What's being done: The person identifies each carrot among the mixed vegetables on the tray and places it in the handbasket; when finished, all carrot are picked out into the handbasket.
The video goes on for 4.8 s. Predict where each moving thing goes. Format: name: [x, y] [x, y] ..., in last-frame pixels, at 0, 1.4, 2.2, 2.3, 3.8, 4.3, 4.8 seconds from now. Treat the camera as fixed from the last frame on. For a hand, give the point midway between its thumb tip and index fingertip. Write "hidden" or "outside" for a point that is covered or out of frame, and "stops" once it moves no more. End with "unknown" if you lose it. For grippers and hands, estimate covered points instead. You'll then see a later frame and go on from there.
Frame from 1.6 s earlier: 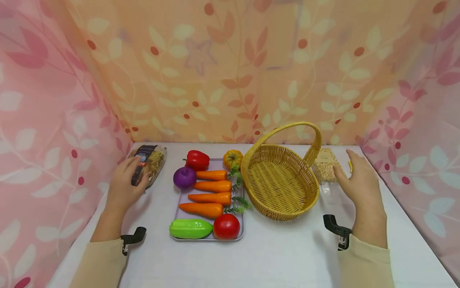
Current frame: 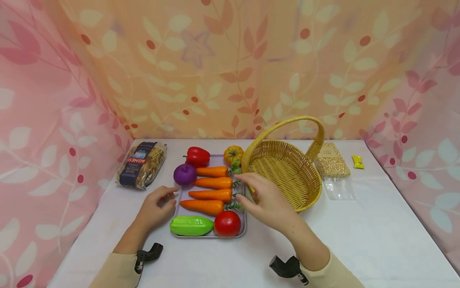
orange carrot with green top: [213, 194] [217, 192] [220, 180] [225, 177] [339, 156] [298, 163] [290, 169]
right hand: [234, 188] [228, 196] [234, 187] [240, 185] [356, 166] [309, 170] [300, 180]

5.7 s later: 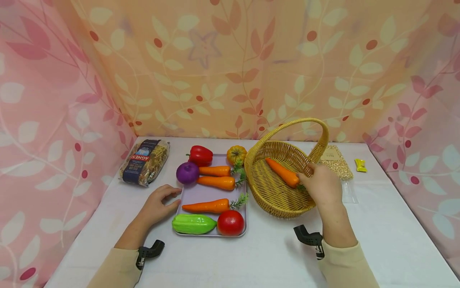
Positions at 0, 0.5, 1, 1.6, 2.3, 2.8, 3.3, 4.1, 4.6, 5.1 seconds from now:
orange carrot with green top: [208, 206] [208, 206] [208, 206] [208, 206] [208, 207] [210, 200] [211, 199] [218, 186] [267, 167] [333, 157]
right hand: [304, 170] [305, 162] [282, 173] [236, 195] [224, 201] [225, 202] [224, 196] [245, 187] [301, 172] [371, 167]

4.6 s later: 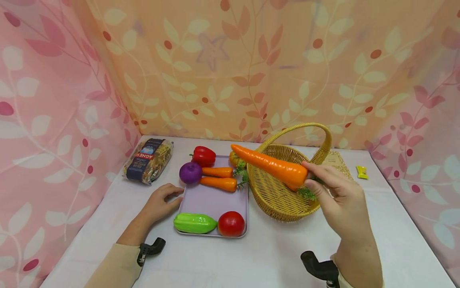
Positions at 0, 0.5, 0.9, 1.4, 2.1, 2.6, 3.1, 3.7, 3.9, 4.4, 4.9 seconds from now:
orange carrot with green top: [273, 166] [336, 159] [349, 164] [316, 165] [292, 169] [293, 177] stops
right hand: [304, 174] [372, 172] [382, 173] [336, 168] [307, 170] [312, 168] [323, 155] [266, 170] [246, 175] [223, 187] [228, 189]

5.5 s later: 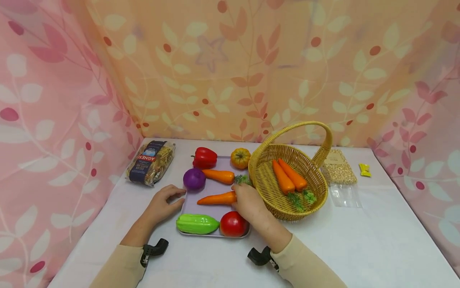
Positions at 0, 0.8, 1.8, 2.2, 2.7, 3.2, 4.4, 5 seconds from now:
orange carrot with green top: [219, 198] [211, 189] [240, 162] [212, 172] [241, 159] [300, 152] [305, 164] [296, 167]
orange carrot with green top: [220, 176] [221, 179] [254, 201] [236, 202] stops
right hand: [232, 197] [223, 193] [250, 174] [222, 179] [254, 171] [312, 166] [313, 174] [306, 173]

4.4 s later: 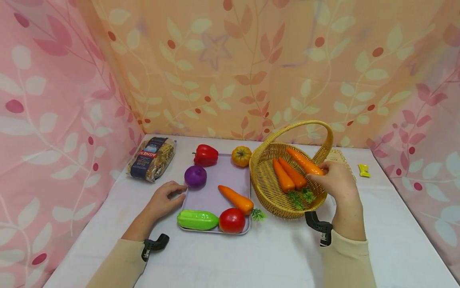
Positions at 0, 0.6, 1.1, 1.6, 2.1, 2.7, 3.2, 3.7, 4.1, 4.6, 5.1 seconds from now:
orange carrot with green top: [305, 163] [296, 166] [293, 170] stops
orange carrot with green top: [237, 199] [237, 199] [237, 199] [237, 199] [237, 199] [237, 199] [237, 199] [231, 196] [230, 194] [230, 180] [265, 162]
right hand: [313, 173] [306, 172] [306, 173] [304, 167] [308, 157] [281, 167] [243, 190] [241, 204] [240, 202] [242, 189] [279, 177]

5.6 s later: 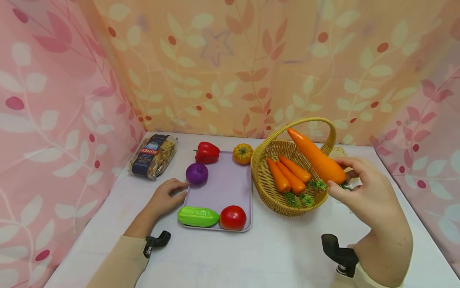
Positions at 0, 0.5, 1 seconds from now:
orange carrot with green top: [318, 158] [319, 165] [281, 171]
right hand: [331, 173] [327, 177] [289, 183]

